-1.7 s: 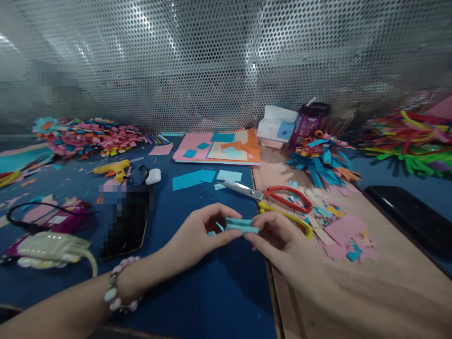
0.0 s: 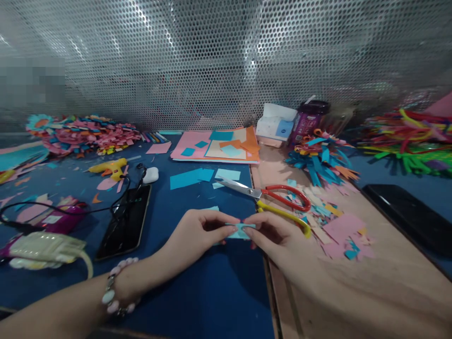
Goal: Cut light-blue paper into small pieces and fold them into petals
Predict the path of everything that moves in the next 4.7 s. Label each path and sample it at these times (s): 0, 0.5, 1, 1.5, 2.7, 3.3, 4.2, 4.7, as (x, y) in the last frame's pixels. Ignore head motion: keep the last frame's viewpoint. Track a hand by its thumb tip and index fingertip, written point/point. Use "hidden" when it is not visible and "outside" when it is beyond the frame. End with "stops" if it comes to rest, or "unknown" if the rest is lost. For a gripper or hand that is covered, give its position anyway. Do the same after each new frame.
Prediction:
small light-blue paper square: (241, 232) (240, 232) (245, 235) (245, 233) (251, 236) (255, 236) (256, 231) (245, 218)
left hand: (238, 228)/(241, 226) (238, 228)/(240, 226) (235, 232)/(240, 231) (233, 231)/(238, 229) (238, 233)/(239, 233) (242, 236)/(241, 236) (241, 230)/(240, 226) (236, 222)/(237, 221)
right hand: (245, 227)/(242, 225) (246, 227)/(243, 225) (237, 240)/(237, 244) (237, 235)/(242, 248) (234, 244)/(237, 252) (233, 246)/(237, 255) (242, 238)/(248, 248) (251, 223)/(242, 225)

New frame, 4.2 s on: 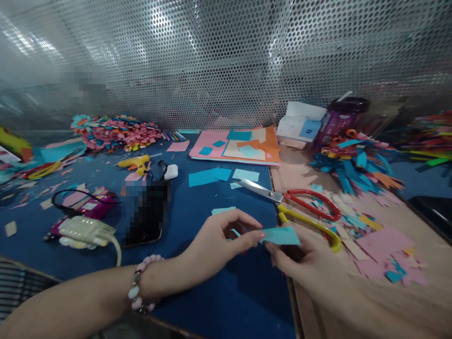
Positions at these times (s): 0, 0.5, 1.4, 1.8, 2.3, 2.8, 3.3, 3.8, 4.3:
small light-blue paper square: (280, 236) (268, 222) (261, 226) (259, 228) (257, 224) (248, 220) (254, 224) (256, 227) (261, 226)
left hand: (265, 234)/(262, 230) (258, 225)/(258, 224) (257, 228)/(257, 211) (256, 228)/(258, 215) (256, 220)/(253, 213) (259, 228)/(257, 212) (258, 232)/(252, 205) (257, 235)/(252, 227) (262, 239)/(260, 222)
right hand: (264, 242)/(269, 253) (274, 228)/(264, 229) (275, 224)/(264, 218) (270, 228)/(266, 229) (269, 233)/(264, 229) (268, 249)/(254, 223) (266, 231)/(263, 233) (262, 234)/(263, 235) (267, 229)/(266, 236)

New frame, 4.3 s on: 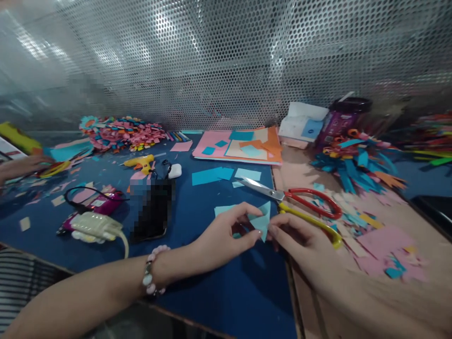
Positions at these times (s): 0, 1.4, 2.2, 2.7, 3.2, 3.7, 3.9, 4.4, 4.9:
small light-blue paper square: (262, 222) (273, 230) (273, 238) (271, 238) (268, 239) (268, 237) (267, 241) (270, 233) (269, 232)
left hand: (263, 235)/(262, 219) (254, 243)/(265, 207) (259, 238)/(269, 229) (264, 237)/(269, 231) (267, 242)/(269, 234) (268, 244)/(267, 220) (263, 252)/(269, 223) (269, 241)/(270, 221) (266, 228)/(266, 225)
right hand: (268, 225)/(268, 232) (268, 237)/(274, 265) (275, 234)/(288, 259) (269, 232)/(281, 252) (269, 238)/(275, 250) (269, 237)/(266, 247) (268, 239)/(266, 250) (272, 232)/(265, 236) (269, 228)/(271, 222)

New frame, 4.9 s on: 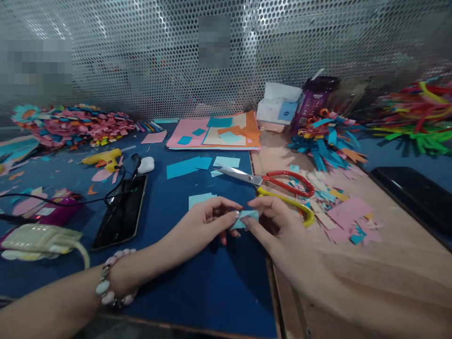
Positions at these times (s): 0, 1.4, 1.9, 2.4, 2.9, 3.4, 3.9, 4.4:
left hand: (242, 214)/(243, 211) (243, 218)/(243, 223) (240, 214)/(240, 221) (241, 220)/(242, 223) (240, 216)/(239, 224) (242, 217)/(239, 222) (239, 216)/(236, 223) (237, 209)/(236, 218)
right hand: (245, 214)/(248, 208) (250, 217)/(249, 224) (247, 225)/(244, 221) (249, 227)/(245, 223) (250, 226)/(245, 224) (247, 229)/(243, 223) (248, 225)/(240, 220) (253, 244)/(233, 224)

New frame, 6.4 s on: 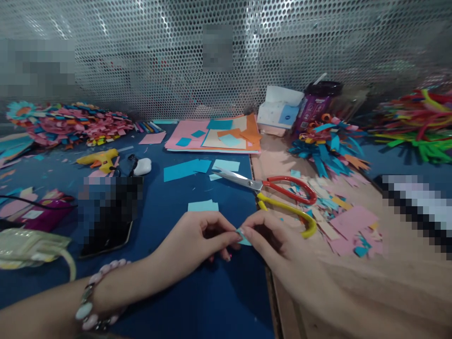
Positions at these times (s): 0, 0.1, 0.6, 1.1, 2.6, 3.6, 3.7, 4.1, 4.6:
small light-blue paper square: (243, 237) (244, 239) (240, 233) (244, 235) (233, 236) (237, 232) (237, 231) (242, 235) (246, 243)
left hand: (243, 235)/(239, 242) (243, 237)/(238, 243) (242, 231)/(235, 237) (245, 236)/(239, 236) (239, 225)/(232, 233) (237, 222)/(234, 230) (236, 222)/(236, 230) (239, 230)/(236, 236) (242, 240)/(238, 247)
right hand: (245, 226)/(243, 236) (245, 226)/(242, 236) (246, 228)/(242, 236) (253, 226)/(248, 235) (249, 241)/(240, 237) (251, 229)/(248, 225) (245, 228)/(248, 231) (245, 225)/(246, 233) (246, 231)/(247, 245)

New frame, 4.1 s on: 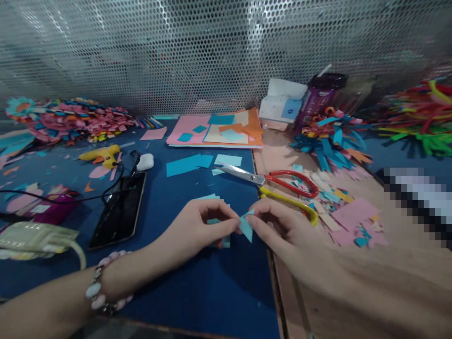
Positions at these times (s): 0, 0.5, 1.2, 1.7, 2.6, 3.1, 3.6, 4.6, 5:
left hand: (243, 222)/(240, 227) (247, 231)/(242, 238) (247, 225)/(237, 231) (243, 225)/(234, 225) (246, 233)/(241, 231) (246, 224)/(241, 226) (248, 231)/(244, 235) (246, 229)/(242, 237) (248, 232)/(242, 238)
right hand: (249, 217)/(250, 225) (250, 223)/(251, 236) (251, 223)/(248, 207) (254, 232)/(245, 224) (256, 238)/(252, 234) (252, 224)/(253, 225) (252, 221)/(252, 218) (246, 224)/(249, 233) (246, 224)/(249, 234)

